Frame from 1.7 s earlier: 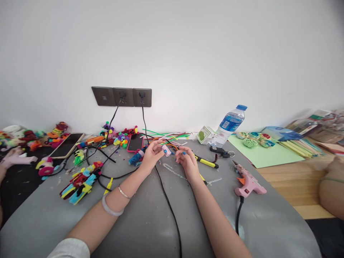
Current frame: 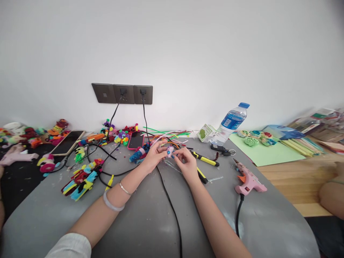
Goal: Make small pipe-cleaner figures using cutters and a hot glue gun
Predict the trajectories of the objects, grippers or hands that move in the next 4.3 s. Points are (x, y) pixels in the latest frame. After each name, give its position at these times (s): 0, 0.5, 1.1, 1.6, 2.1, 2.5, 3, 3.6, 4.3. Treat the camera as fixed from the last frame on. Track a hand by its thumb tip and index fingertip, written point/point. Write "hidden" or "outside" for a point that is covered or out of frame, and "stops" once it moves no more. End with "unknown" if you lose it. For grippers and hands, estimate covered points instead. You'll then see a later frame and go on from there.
left hand: (171, 151)/(168, 141) (171, 152)/(169, 142) (170, 151)/(168, 142) (168, 153)/(168, 144) (169, 157)/(170, 148) (170, 157)/(171, 149) (169, 156)/(168, 149) (171, 158)/(171, 151) (171, 157)/(168, 151)

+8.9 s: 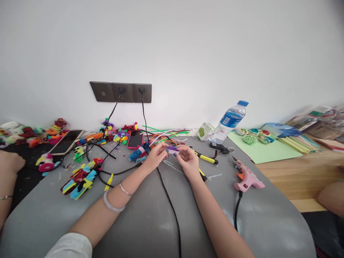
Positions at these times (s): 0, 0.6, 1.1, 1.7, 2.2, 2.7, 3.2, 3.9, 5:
purple and pink pipe-cleaner piece: (173, 150) (172, 150) (173, 151) (173, 152) (175, 153) stops
left hand: (169, 152)/(169, 148) (169, 152)/(170, 148) (171, 156)/(172, 147) (172, 155)/(171, 150) (171, 155)/(172, 151) (172, 157)/(174, 152) (172, 158)/(175, 154) (174, 159)/(176, 155) (172, 158)/(173, 152)

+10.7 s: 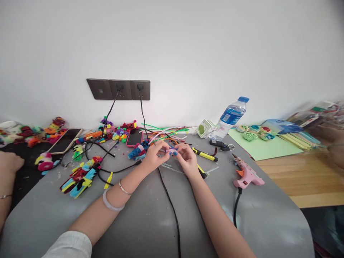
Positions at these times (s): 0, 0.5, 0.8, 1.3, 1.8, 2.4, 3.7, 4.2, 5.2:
purple and pink pipe-cleaner piece: (173, 151) (173, 152) (173, 152) (173, 151) (171, 151) (171, 151) (170, 151) (171, 150) (157, 141)
left hand: (169, 153)/(169, 152) (168, 154)/(170, 153) (168, 154)/(170, 154) (168, 155)/(171, 152) (169, 155)/(166, 143) (170, 155)/(168, 147) (166, 144)/(161, 147) (162, 141)/(162, 149) (161, 143)/(159, 139)
right hand: (176, 153)/(178, 153) (175, 153)/(177, 153) (175, 153)/(178, 151) (174, 153)/(174, 147) (174, 154)/(174, 148) (174, 153)/(174, 151) (171, 153)/(174, 142) (173, 151)/(175, 142) (185, 146)/(184, 140)

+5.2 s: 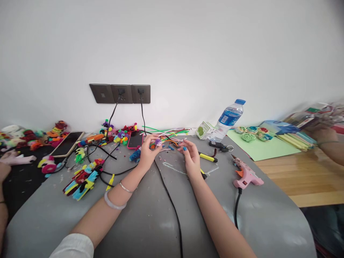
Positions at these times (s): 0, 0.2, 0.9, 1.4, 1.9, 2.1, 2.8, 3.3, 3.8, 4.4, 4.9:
purple and pink pipe-cleaner piece: (158, 143) (155, 143) (153, 139) (134, 129) (138, 134) (135, 132) (166, 148) (162, 144) stops
small yellow pipe-cleaner piece: hidden hidden hidden (162, 144) (162, 142) (166, 139) (173, 135) (170, 136) (166, 138) stops
left hand: (162, 145)/(160, 141) (159, 144)/(156, 141) (155, 142)/(156, 133) (135, 133)/(136, 127) (137, 136)/(137, 132) (136, 135)/(135, 129) (164, 149)/(167, 142) (164, 148)/(163, 142) (164, 148)/(163, 144) (164, 147)/(163, 144) (165, 148)/(165, 146)
right hand: (185, 147)/(183, 142) (183, 148)/(181, 142) (169, 146)/(161, 141) (166, 146)/(159, 142) (165, 138)/(166, 138) (168, 134)/(168, 136) (176, 131)/(176, 129) (173, 131)/(173, 131) (169, 134)/(170, 134) stops

